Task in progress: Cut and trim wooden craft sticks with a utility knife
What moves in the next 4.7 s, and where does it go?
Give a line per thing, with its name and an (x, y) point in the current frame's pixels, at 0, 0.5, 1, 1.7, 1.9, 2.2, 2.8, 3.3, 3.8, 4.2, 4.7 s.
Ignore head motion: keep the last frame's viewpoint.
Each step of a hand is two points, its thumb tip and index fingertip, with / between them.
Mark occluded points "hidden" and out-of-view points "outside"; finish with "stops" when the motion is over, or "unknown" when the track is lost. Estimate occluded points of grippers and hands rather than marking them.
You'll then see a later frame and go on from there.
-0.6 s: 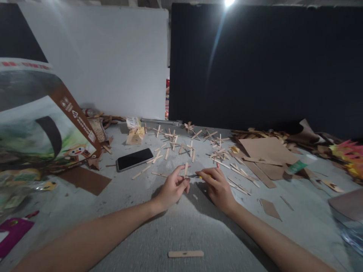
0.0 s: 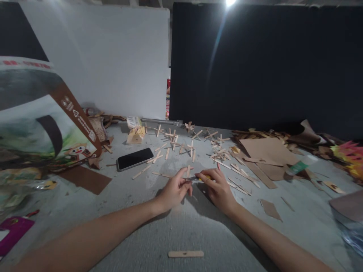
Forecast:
left hand: (194, 180)/(194, 169) (194, 179)/(193, 170) (194, 178)/(194, 171) (195, 178)/(194, 170) (194, 178)/(195, 169) (195, 179)/(196, 170) (193, 178)/(196, 170) (193, 180)/(196, 171) (193, 178)/(188, 160) (193, 180)/(192, 166) (193, 182)/(194, 165)

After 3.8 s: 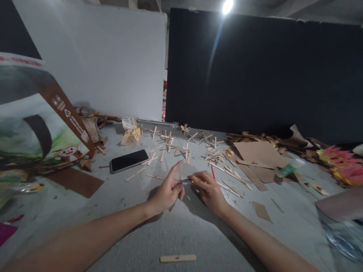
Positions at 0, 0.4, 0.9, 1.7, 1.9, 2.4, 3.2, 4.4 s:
left hand: (188, 182)/(183, 163) (187, 183)/(187, 169) stops

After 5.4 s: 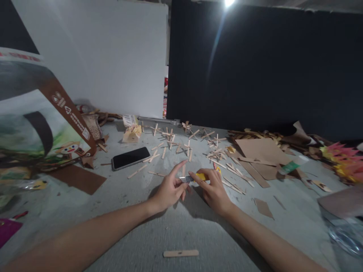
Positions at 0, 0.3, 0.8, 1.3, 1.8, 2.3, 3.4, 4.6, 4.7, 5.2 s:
left hand: (193, 182)/(186, 161) (192, 183)/(186, 161) (192, 179)/(182, 159) (190, 176)/(183, 174) (189, 175)/(181, 178) (189, 174)/(180, 178) (189, 175)/(181, 179) (189, 175)/(181, 178) (189, 175)/(181, 179) (189, 175)/(183, 182)
right hand: (205, 181)/(188, 172) (205, 182)/(188, 172) (203, 180)/(192, 169) (200, 181)/(192, 169) stops

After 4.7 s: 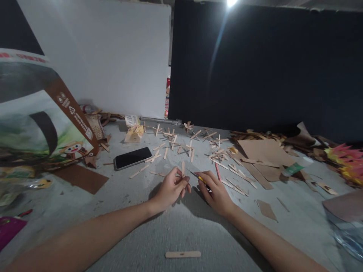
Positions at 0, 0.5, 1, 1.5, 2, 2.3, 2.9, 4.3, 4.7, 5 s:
yellow utility knife: (200, 178) (203, 178) (204, 175) (201, 189) (205, 191) (204, 193) (199, 188) (199, 186) (197, 184) (199, 187)
short wooden craft stick: (183, 170) (187, 170) (188, 179) (188, 181) (190, 183) (190, 181) (184, 184) stops
left hand: (191, 175)/(183, 179) (191, 175)/(185, 182) (183, 186)/(182, 194) (187, 184)/(179, 190) (186, 188)/(193, 182) (186, 188)/(195, 184) (185, 191)/(192, 182) (186, 196)/(191, 180) stops
right hand: (199, 182)/(192, 174) (201, 181)/(194, 173) (202, 178)/(202, 183) (199, 190)/(199, 193) (201, 192)/(201, 193) (200, 194)/(205, 203) (197, 190)/(202, 196) (196, 188)/(203, 194) (195, 187)/(203, 188) (196, 189)/(203, 194)

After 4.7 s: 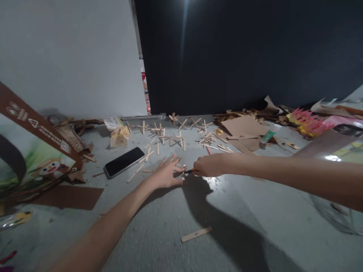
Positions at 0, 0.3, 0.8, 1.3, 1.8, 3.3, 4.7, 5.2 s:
yellow utility knife: (195, 172) (197, 174) (197, 174) (197, 174) (197, 173) (197, 173) (198, 177) (202, 180)
right hand: (194, 174)/(201, 173) (194, 176)/(201, 178) (195, 177)/(202, 179) (195, 176)/(202, 180) (195, 176)/(201, 179) (195, 176)/(201, 179) (196, 180)/(203, 185) (199, 182)/(206, 187)

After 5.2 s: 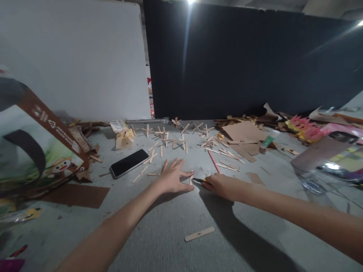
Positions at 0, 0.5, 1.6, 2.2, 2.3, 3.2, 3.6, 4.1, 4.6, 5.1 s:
yellow utility knife: (204, 182) (205, 182) (216, 185) (216, 180) (217, 179) (200, 182) (201, 178) (204, 171) (207, 171) (207, 172)
short wooden craft stick: (191, 180) (192, 180) (189, 178) (184, 183) (187, 186) (187, 181) (187, 180) (184, 178) (186, 172) (185, 182)
left hand: (195, 190)/(193, 174) (196, 191)/(194, 175) (192, 192)/(191, 172) (183, 185)/(198, 171) (181, 187)/(197, 167) (192, 194)/(192, 174) (191, 194)/(192, 172) (189, 193)/(186, 173) (189, 171)/(184, 172) (187, 175)/(188, 180)
right hand: (202, 183)/(208, 189) (204, 184)/(210, 190) (215, 186)/(222, 192) (215, 183)/(222, 188) (216, 182)/(222, 187) (200, 183)/(205, 187) (199, 179)/(205, 186) (202, 172)/(207, 180) (205, 172)/(209, 180) (205, 172)/(210, 181)

